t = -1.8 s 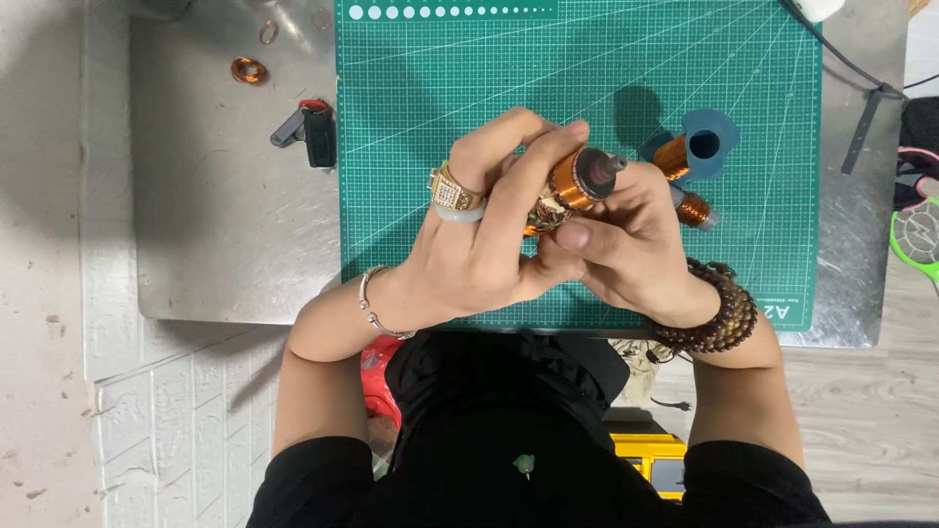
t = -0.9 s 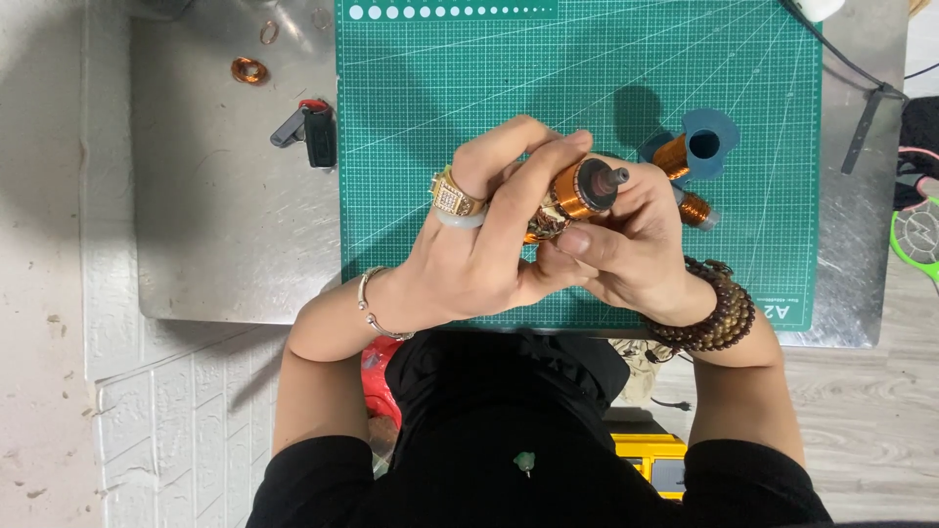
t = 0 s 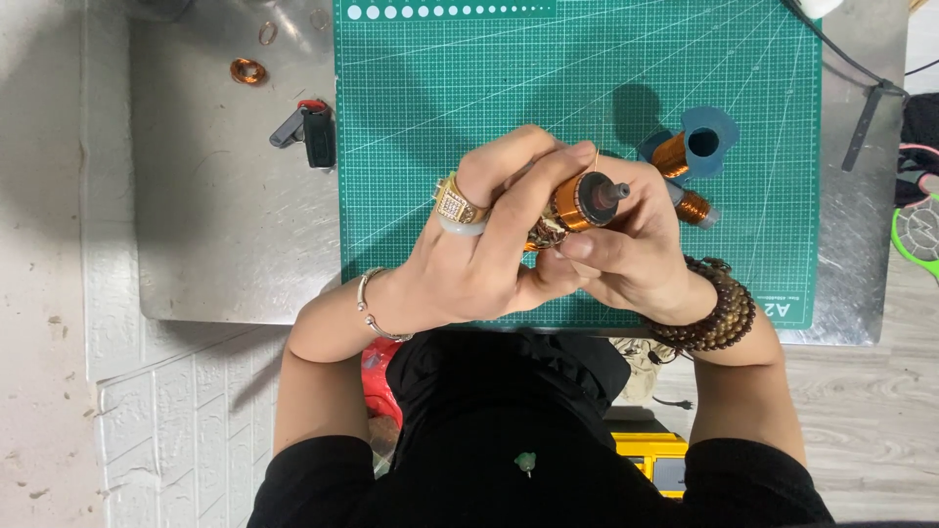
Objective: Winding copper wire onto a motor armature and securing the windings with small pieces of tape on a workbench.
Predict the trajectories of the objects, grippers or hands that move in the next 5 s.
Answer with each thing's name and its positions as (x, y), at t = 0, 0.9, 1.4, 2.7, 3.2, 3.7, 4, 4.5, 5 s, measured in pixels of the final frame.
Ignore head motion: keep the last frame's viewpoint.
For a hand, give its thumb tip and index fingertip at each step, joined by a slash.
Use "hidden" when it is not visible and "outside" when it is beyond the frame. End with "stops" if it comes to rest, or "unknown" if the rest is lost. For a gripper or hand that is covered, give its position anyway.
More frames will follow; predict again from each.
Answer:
copper-wound motor armature: (556, 220) (556, 211) (554, 212) (544, 207) (540, 198) (544, 200) (508, 115) (516, 133) (515, 157)
short strand of copper wire: (596, 160) (618, 146) (639, 152) hidden (682, 229) (636, 213) (611, 204) (572, 191) (554, 197)
left hand: (578, 258)/(576, 147) (576, 253)/(576, 142) (570, 249)/(576, 141) (559, 225)/(570, 137) (536, 207)/(560, 130) (533, 209)/(563, 136) (513, 165)/(539, 48) (490, 147)/(539, 29) (492, 182)/(534, 70)
right hand: (561, 234)/(564, 229) (561, 233)/(576, 234) (567, 233)/(587, 253) (580, 210)/(598, 174) (569, 210)/(613, 157) (570, 216)/(621, 162) (647, 148)/(642, 141) (588, 203)/(596, 190) (558, 207)/(575, 194)

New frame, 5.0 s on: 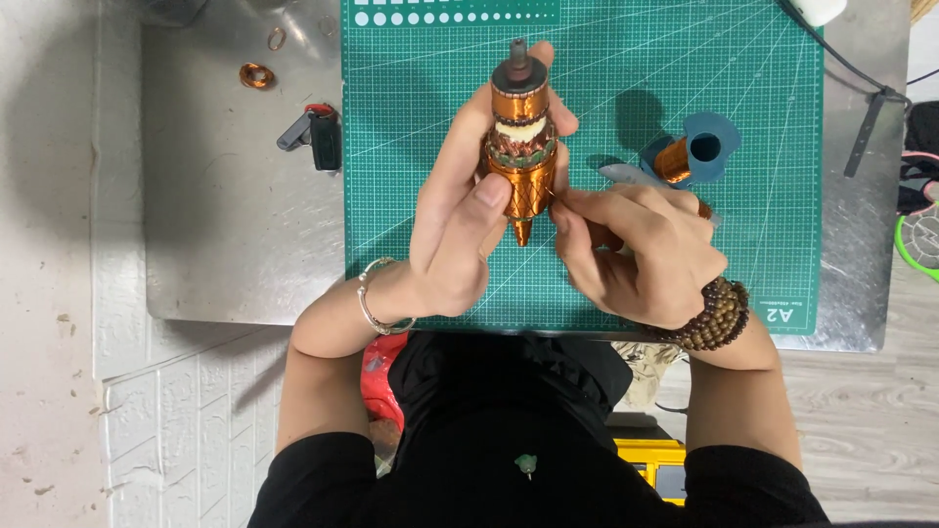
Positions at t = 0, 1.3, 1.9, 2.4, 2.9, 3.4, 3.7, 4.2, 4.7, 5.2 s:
copper-wound motor armature: (521, 158) (525, 183) (529, 189) (532, 194) stops
short strand of copper wire: (559, 199) (575, 219) (572, 221) (572, 223) (567, 216) (566, 222) (558, 224) (562, 220) (559, 225) (561, 228)
left hand: (499, 183)/(540, 75) (516, 217)/(528, 96) (518, 222)/(534, 101) (522, 231)/(533, 110) (528, 233)/(539, 114) (527, 233)/(534, 117) (522, 232)/(530, 115) (527, 229)/(533, 118) stops
right hand: (562, 209)/(580, 197) (580, 231)/(586, 210) (576, 231)/(583, 212) (580, 232)/(579, 220) (566, 231)/(572, 224) (557, 239)/(581, 213) (556, 240)/(562, 239) (559, 232)/(569, 217) (560, 232)/(570, 239) (561, 237)/(568, 243)

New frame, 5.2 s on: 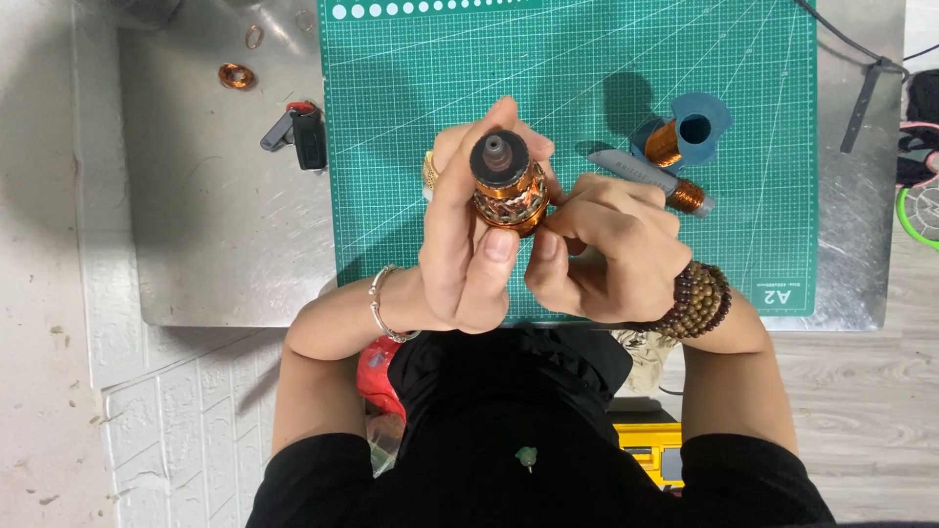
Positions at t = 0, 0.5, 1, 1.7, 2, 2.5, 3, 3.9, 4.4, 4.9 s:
copper-wound motor armature: (509, 197) (509, 196) (514, 199) (515, 206) (516, 205) (522, 193) (490, 133) (502, 137) (502, 141) (495, 160)
short strand of copper wire: (543, 221) (541, 222) (544, 227) (541, 239) (542, 239) (538, 229) (521, 178) hidden hidden hidden
left hand: (502, 232)/(503, 115) (500, 228)/(506, 115) (502, 230)/(511, 122) (502, 235)/(518, 139) (503, 237)/(516, 136) (506, 222)/(528, 122) (450, 152)/(485, 36) (474, 158)/(496, 46) (471, 168)/(495, 50) (468, 189)/(480, 64)
right hand: (542, 231)/(551, 237) (539, 232)/(553, 242) (539, 241)/(550, 247) (535, 248)/(546, 242) (536, 248)/(546, 246) (532, 239)/(536, 240) (519, 197)/(537, 150) (521, 194)/(525, 186) (523, 197)/(529, 181) (524, 198)/(546, 183)

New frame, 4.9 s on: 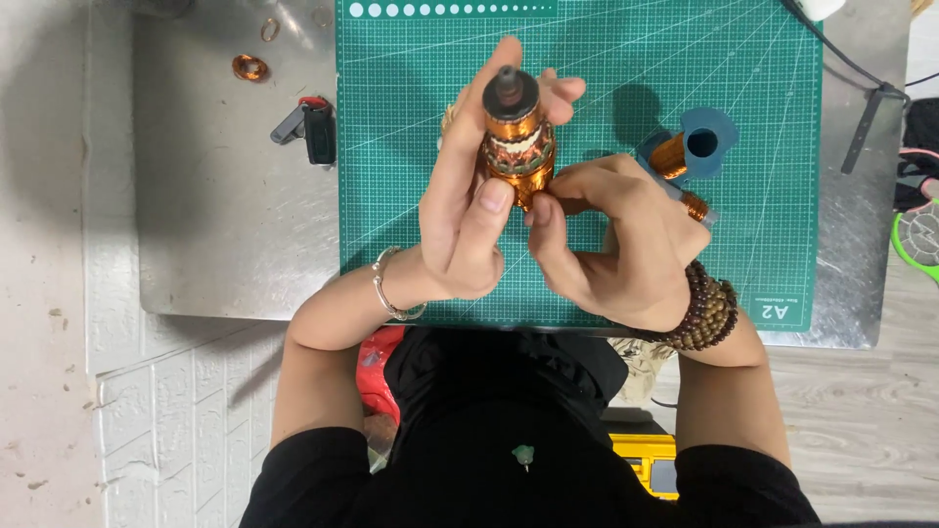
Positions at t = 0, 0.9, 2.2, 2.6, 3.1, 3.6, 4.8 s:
copper-wound motor armature: (518, 158) (517, 122) (562, 148) (568, 155) (572, 164) (570, 167) (495, 151)
short strand of copper wire: hidden hidden (604, 170) (598, 182) (585, 197) hidden (522, 156)
left hand: (490, 186)/(508, 64) (503, 121)/(503, 100) (554, 198)/(542, 130) (563, 215)/(553, 141) (562, 223)/(554, 152) (560, 227)/(554, 152) (491, 163)/(490, 131)
right hand: (541, 199)/(564, 185) (526, 153)/(527, 98) (603, 166)/(610, 162) (606, 183)/(617, 176) (588, 195)/(589, 194) (590, 198)/(591, 194) (536, 156)/(527, 155)

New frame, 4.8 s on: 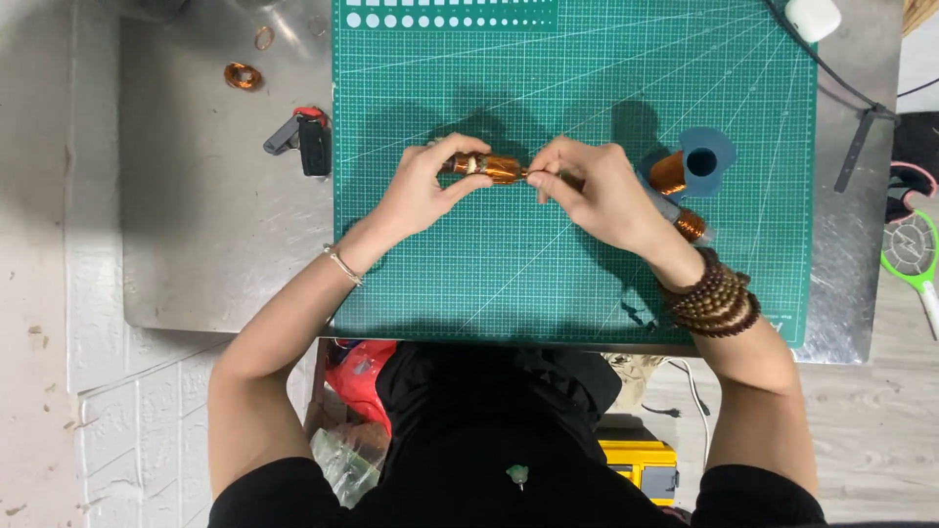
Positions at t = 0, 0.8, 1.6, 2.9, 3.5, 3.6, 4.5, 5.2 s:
short strand of copper wire: (524, 176) (508, 192) (510, 195) (513, 179) (516, 166) (512, 164) (503, 163) (502, 163)
left hand: (491, 180)/(491, 148) (502, 194)/(505, 192) (496, 190)/(501, 205) (501, 175)/(501, 174) (481, 161)/(485, 156) (498, 169)/(494, 152) (482, 160)/(484, 162) (480, 190)/(473, 144)
right hand: (538, 176)/(530, 175) (512, 189)/(508, 195) (513, 189)/(511, 203) (526, 182)/(528, 184) (529, 166)/(521, 177) (525, 167)/(517, 180) (514, 167)/(503, 171) (507, 161)/(511, 163)

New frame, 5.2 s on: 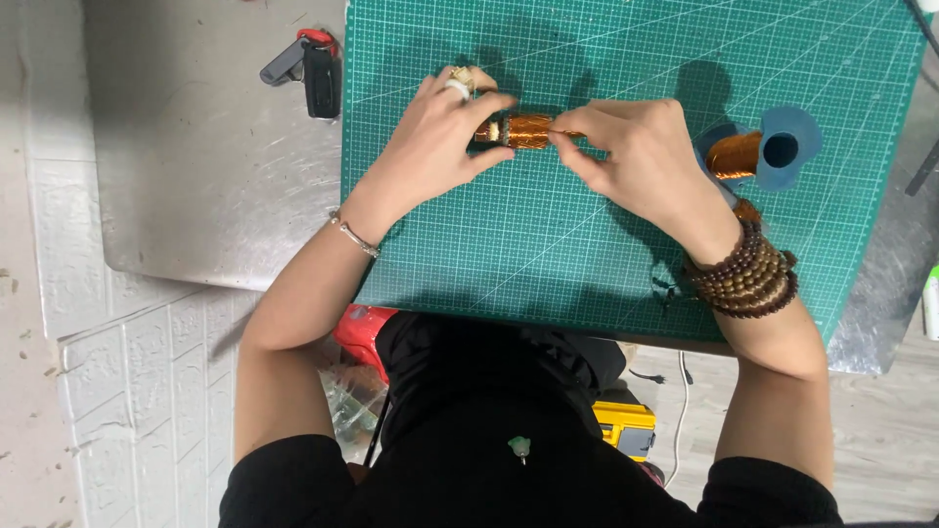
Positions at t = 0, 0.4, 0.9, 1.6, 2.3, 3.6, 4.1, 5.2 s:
short strand of copper wire: (546, 132) (562, 122) (557, 119) (555, 119) hidden hidden hidden hidden
left hand: (511, 157)/(510, 102) (518, 152)/(523, 104) (517, 153)/(511, 113) (520, 152)/(527, 116) (525, 148)/(521, 113) (535, 150)/(526, 90) (532, 137)/(528, 132) (524, 140)/(514, 89)
right hand: (553, 132)/(556, 133) (569, 118)/(570, 119) (565, 121)/(565, 119) (562, 120)/(562, 119) (543, 144)/(540, 103) (594, 110)/(587, 121) (575, 154)/(564, 169) (551, 100)/(563, 114)

